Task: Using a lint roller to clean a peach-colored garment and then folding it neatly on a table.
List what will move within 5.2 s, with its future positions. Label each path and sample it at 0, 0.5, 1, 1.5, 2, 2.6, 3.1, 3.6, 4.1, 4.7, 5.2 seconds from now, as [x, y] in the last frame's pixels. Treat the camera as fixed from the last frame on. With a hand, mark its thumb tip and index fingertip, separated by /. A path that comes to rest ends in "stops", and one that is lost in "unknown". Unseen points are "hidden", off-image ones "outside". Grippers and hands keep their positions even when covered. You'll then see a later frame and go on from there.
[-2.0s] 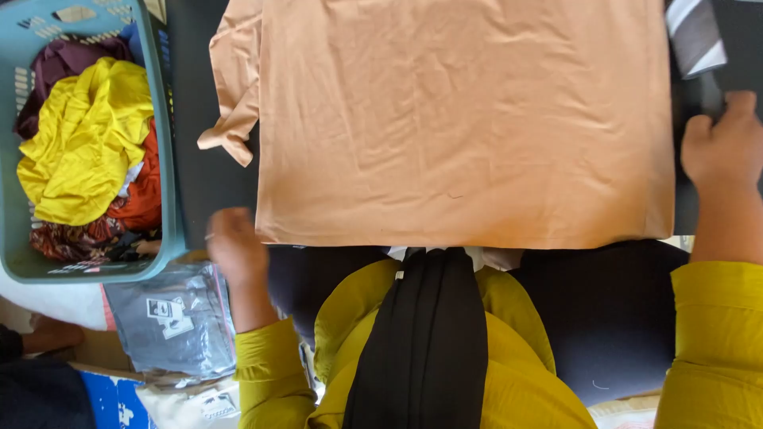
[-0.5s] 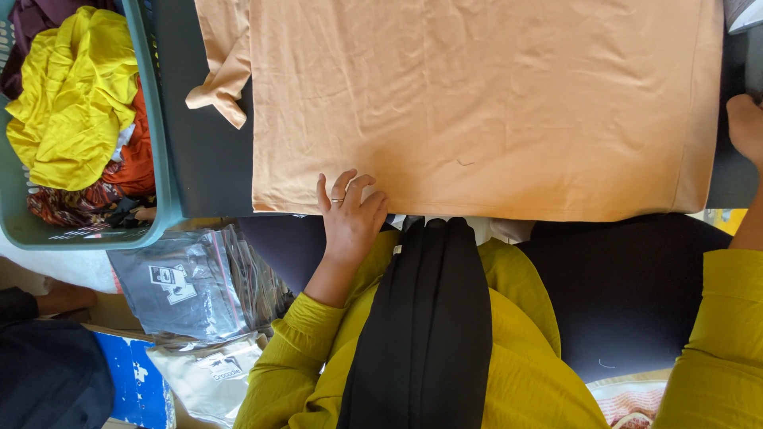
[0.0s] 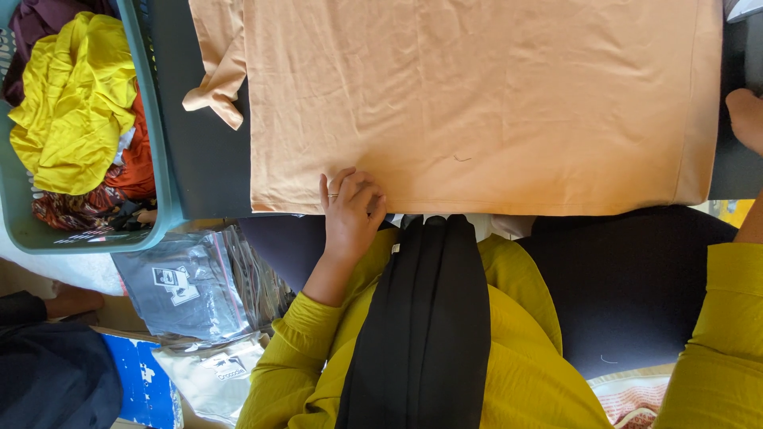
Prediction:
lint roller with gray handle: [752, 20] [756, 26] [755, 12] [753, 21] [753, 22] [749, 25] [756, 46] outside [328, 112] [304, 78] [339, 117]
left hand: [381, 194]/[378, 197] [445, 232]/[454, 241] [444, 161]/[447, 159] [453, 154]/[454, 161] [449, 155]/[449, 161] [447, 177]/[447, 185] [481, 223]/[474, 229] [351, 162]/[356, 150] [278, 170]/[257, 139] [260, 127]/[242, 107] [249, 127]/[247, 98]

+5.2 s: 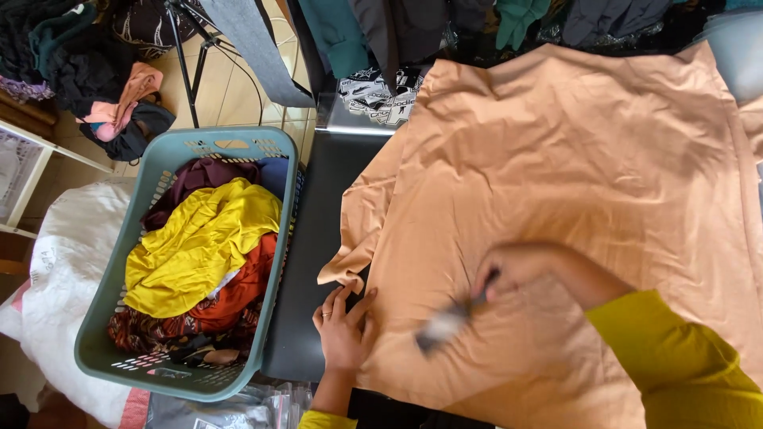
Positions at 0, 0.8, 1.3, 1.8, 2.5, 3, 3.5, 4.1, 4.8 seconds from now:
lint roller with gray handle: [448, 322] [491, 132] [530, 129] [501, 147] [637, 117] [545, 147] [476, 198] [516, 206] [632, 183]
left hand: [368, 314]/[375, 291] [367, 312]/[373, 291] [363, 313]/[369, 291] [360, 313]/[367, 291] [361, 312]/[367, 292] [362, 313]/[367, 294] [359, 312]/[364, 294] [356, 312]/[360, 294] [354, 311]/[357, 298]
right hand: [488, 291]/[473, 286] [532, 157]/[526, 147] [563, 150]/[560, 179] [543, 175]/[533, 162] [633, 162]/[638, 164] [557, 203]/[571, 186] [518, 231]/[515, 236] [540, 245]/[543, 253] [612, 225]/[615, 233]

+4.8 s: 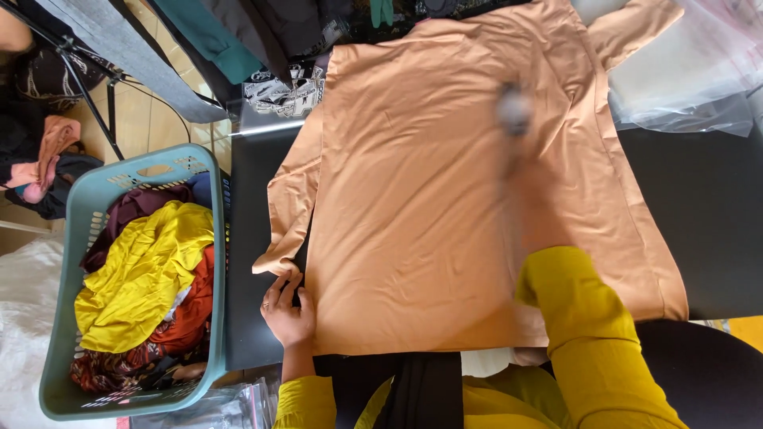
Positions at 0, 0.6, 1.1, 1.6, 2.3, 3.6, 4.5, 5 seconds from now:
lint roller with gray handle: [514, 117] [552, 139] [474, 175] [458, 234] [527, 167] [612, 123] [430, 235] [389, 238]
left hand: [301, 289]/[301, 276] [299, 291]/[299, 279] [301, 291]/[299, 280] [302, 290]/[300, 279] [300, 290]/[301, 281] [386, 200]/[368, 176] [337, 269]/[323, 246] [336, 269]/[321, 246]
right hand: [508, 157]/[514, 164] [536, 183]/[541, 188] [500, 218]/[504, 231] [507, 264]/[521, 277] [547, 218]/[561, 225] [605, 170]/[606, 151] [484, 255]/[479, 253] [437, 237]/[436, 237]

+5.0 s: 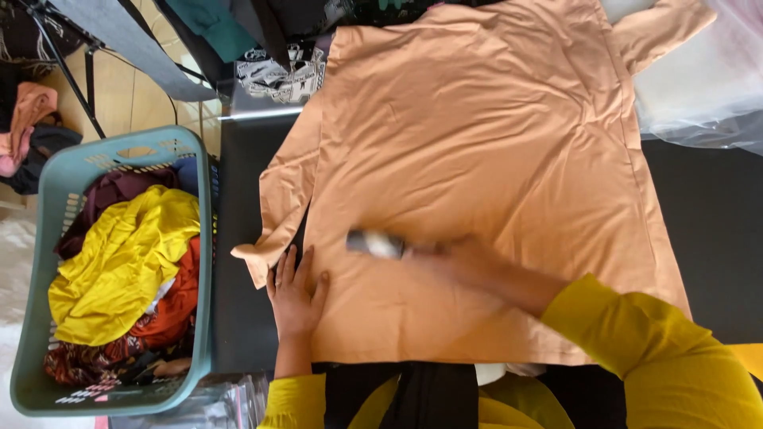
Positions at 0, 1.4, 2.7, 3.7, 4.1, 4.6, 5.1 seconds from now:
lint roller with gray handle: [384, 245] [573, 35] [448, 265] [583, 193] [610, 183] [620, 188] [669, 197]
right hand: [435, 248]/[434, 247] [557, 74]/[568, 52] [513, 287]/[501, 279] [619, 250]/[618, 244] [654, 229]/[638, 215] [671, 228]/[653, 214] [724, 241]/[710, 224]

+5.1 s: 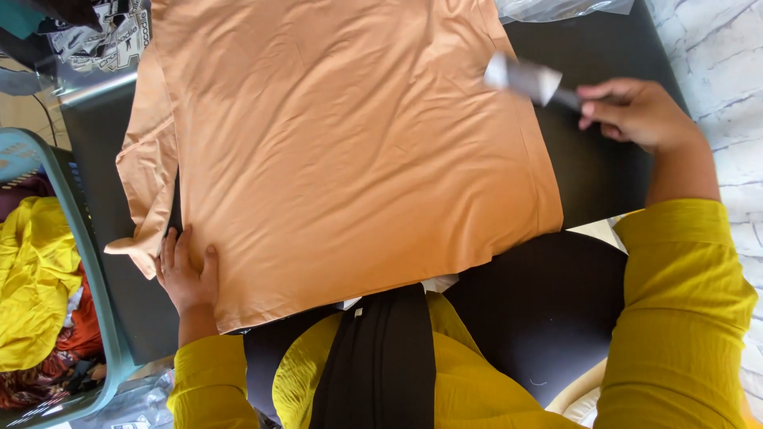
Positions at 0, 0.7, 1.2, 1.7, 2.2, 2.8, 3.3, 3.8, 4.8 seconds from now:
lint roller with gray handle: [532, 81] [498, 178] [446, 150] [355, 149] [396, 56] [364, 30] [329, 34] [209, 124] outside
left hand: [209, 248]/[189, 229] [210, 250]/[186, 231] [207, 251]/[183, 231] [208, 249]/[183, 230] [209, 249]/[184, 228] [201, 250]/[183, 230] [196, 251]/[179, 231] stops
right hand: [584, 115]/[574, 101] [570, 170]/[552, 158] [513, 160]/[504, 150] [416, 201]/[419, 180] [404, 114]/[429, 130] [375, 91]/[377, 75] [361, 84]/[370, 89] [261, 146]/[250, 143] outside

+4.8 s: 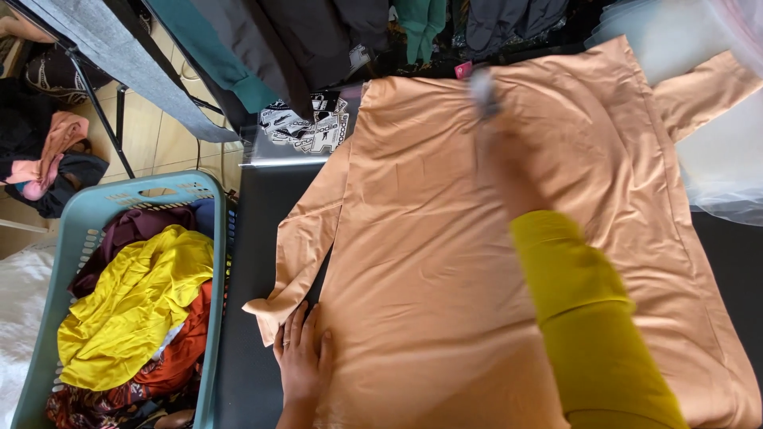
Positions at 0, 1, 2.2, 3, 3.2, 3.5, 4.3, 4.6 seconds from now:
lint roller with gray handle: [484, 97] [595, 104] [382, 229] [378, 256] [354, 315] [510, 193] [389, 274] [394, 404]
left hand: [326, 334]/[317, 306] [322, 337]/[312, 309] [325, 338]/[316, 312] [320, 338]/[311, 315] [322, 338]/[313, 316] [323, 339]/[315, 315] [311, 343]/[315, 315] [311, 339]/[316, 315]
right hand: [515, 127]/[516, 125] [577, 146]/[589, 141] [417, 265]/[413, 257] [406, 301]/[416, 300] [390, 336]/[406, 338] [502, 238]/[516, 249] [430, 306]/[427, 297] [440, 390]/[425, 375]

